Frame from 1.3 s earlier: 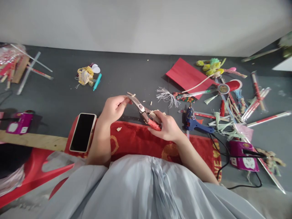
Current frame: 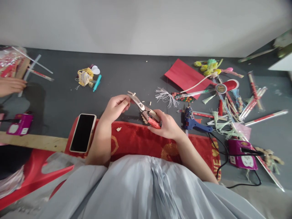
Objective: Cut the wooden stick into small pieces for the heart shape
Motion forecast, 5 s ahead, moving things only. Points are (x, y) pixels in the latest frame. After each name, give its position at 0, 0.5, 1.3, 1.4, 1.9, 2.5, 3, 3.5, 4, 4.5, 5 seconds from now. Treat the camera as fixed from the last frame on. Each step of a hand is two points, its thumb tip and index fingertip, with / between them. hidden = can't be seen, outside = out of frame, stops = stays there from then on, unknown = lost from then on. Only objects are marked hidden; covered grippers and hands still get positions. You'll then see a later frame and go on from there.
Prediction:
red-handled scissors: (144, 111) (151, 102) (150, 101) (150, 101) (148, 105) (148, 108) (148, 110) (149, 110) (154, 100) stops
thin wooden stick: (129, 98) (133, 87) (129, 91) (130, 88) (132, 92) (133, 96) (133, 98) (133, 99) (135, 85) (130, 88) (132, 86)
left hand: (131, 98)/(132, 105) (162, 121)/(158, 107) (163, 125)/(158, 108) (164, 123)/(158, 107) (130, 98)/(131, 91) (131, 98)/(135, 99) (133, 99)/(134, 105) (134, 98)/(136, 102) (154, 113)/(151, 105) (161, 124)/(158, 107) (162, 122)/(158, 106)
right hand: (149, 127)/(152, 118) (147, 122)/(149, 113) (148, 124)/(149, 115) (148, 122)/(149, 114) (150, 122)/(154, 113) (154, 126)/(154, 113) (156, 127)/(154, 113) (153, 126)/(155, 117) (150, 119)/(154, 113) (148, 124)/(151, 116) (149, 122)/(151, 114)

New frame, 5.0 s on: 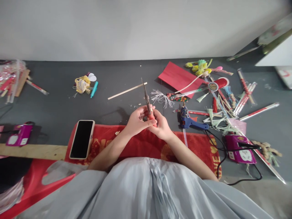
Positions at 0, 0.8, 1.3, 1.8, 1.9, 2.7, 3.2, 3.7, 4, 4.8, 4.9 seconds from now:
red-handled scissors: (147, 102) (144, 111) (144, 112) (144, 109) (146, 105) (147, 104) (150, 102) (143, 112) stops
thin wooden stick: (127, 91) (127, 101) (128, 102) (127, 100) (128, 95) (125, 96) (129, 91) (127, 102) stops
left hand: (158, 123)/(154, 108) (126, 102)/(129, 104) (129, 102)/(130, 106) (128, 102)/(128, 100) (133, 104)/(130, 104) (159, 128)/(154, 111) (154, 117)/(148, 109) (127, 103)/(129, 103) (126, 104)/(128, 108) (130, 104)/(128, 107) (130, 104)/(128, 107)
right hand: (146, 124)/(147, 116) (151, 128)/(150, 116) (151, 127)/(151, 115) (148, 125)/(152, 117) (147, 123)/(152, 115) (145, 126)/(147, 120) (147, 122)/(150, 113) (152, 126)/(151, 115) stops

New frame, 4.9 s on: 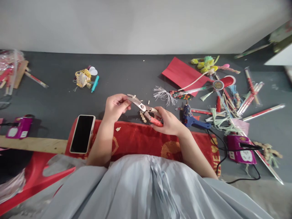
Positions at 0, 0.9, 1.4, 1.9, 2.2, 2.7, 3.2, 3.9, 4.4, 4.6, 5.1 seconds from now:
red-handled scissors: (146, 111) (145, 109) (153, 100) (151, 101) (150, 101) (152, 98) (146, 106) (150, 107) (149, 108) (149, 105) (151, 99)
thin wooden stick: (129, 99) (130, 97) (133, 85) (129, 90) (129, 90) (134, 89) (131, 94) (133, 97) (133, 98) (133, 95) (131, 85)
left hand: (133, 99)/(130, 102) (133, 97)/(131, 100) (160, 118)/(157, 107) (162, 125)/(159, 109) (162, 125)/(158, 109) (137, 104)/(136, 97) (130, 98)/(133, 95) (133, 98)/(136, 101) (133, 99)/(135, 102) (132, 97)/(134, 94) (161, 118)/(157, 106)
right hand: (153, 126)/(152, 113) (150, 124)/(154, 117) (149, 120)/(150, 113) (147, 122)/(151, 116) (148, 123)/(150, 116) (153, 116)/(159, 109) (152, 122)/(154, 113) (158, 122)/(157, 110) (156, 123)/(156, 112) (155, 121)/(157, 112) (148, 121)/(150, 115)

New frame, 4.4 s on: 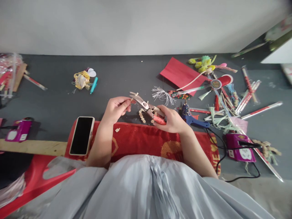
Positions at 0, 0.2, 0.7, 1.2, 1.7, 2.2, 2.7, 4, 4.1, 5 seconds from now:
red-handled scissors: (148, 108) (148, 106) (149, 100) (148, 102) (152, 97) (144, 109) (145, 109) (144, 107) (146, 102) (148, 100)
thin wooden stick: (131, 99) (132, 96) (129, 86) (126, 92) (134, 84) (128, 98) (129, 99) (129, 96) (128, 95) (127, 91)
left hand: (131, 100)/(134, 103) (131, 98)/(133, 95) (160, 118)/(155, 107) (162, 126)/(156, 109) (144, 110)/(144, 104) (127, 101)/(130, 100) (128, 100)/(132, 102) (129, 96)/(129, 96) (128, 96)/(126, 92) (159, 124)/(155, 109)
right hand: (155, 123)/(155, 112) (154, 121)/(155, 113) (147, 122)/(149, 115) (145, 124)/(150, 119) (150, 117)/(155, 108) (151, 124)/(151, 111) (153, 124)/(151, 111) (150, 122)/(153, 115) (149, 119)/(154, 112) (146, 123)/(147, 115)

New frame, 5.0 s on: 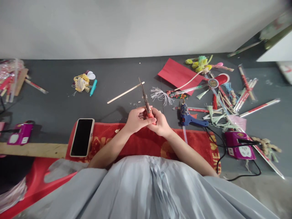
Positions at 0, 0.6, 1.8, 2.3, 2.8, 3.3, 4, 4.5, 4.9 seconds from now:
red-handled scissors: (146, 101) (148, 100) (143, 110) (144, 110) (144, 110) (146, 101) (145, 102) (148, 99) (142, 105)
thin wooden stick: (126, 92) (131, 90) (127, 99) (128, 100) (128, 99) (129, 92) (126, 93) (131, 87) (129, 93)
left hand: (158, 123)/(154, 109) (138, 107)/(138, 100) (127, 99)/(128, 104) (129, 100)/(130, 102) (129, 100)/(130, 101) (143, 108)/(138, 109) (157, 125)/(155, 107) (155, 117)/(153, 104) (129, 101)/(128, 94)
right hand: (145, 123)/(146, 116) (149, 118)/(153, 109) (151, 124)/(150, 113) (152, 125)/(150, 112) (149, 125)/(151, 115) (146, 119)/(152, 111) (146, 122)/(148, 111) (147, 118)/(151, 110) (147, 122)/(149, 114)

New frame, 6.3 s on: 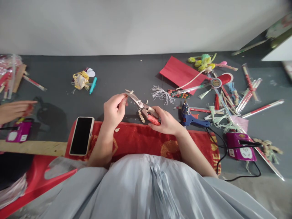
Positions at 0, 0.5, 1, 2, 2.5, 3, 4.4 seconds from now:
red-handled scissors: (143, 108) (143, 104) (144, 101) (146, 101) (150, 104) (147, 107) (147, 103)
thin wooden stick: (127, 96) (128, 93) (124, 90) (125, 91) (133, 94) (131, 98) (131, 92)
left hand: (126, 98)/(130, 98) (127, 98)/(128, 94) (158, 118)/(153, 105) (156, 117)/(149, 103) (134, 100)/(133, 94) (129, 100)/(133, 100) (132, 100)/(131, 95)
right hand: (151, 124)/(150, 114) (147, 121)/(152, 115) (146, 122)/(145, 113) (147, 120)/(149, 113) (155, 120)/(158, 114) (154, 124)/(154, 116) (150, 120)/(154, 114)

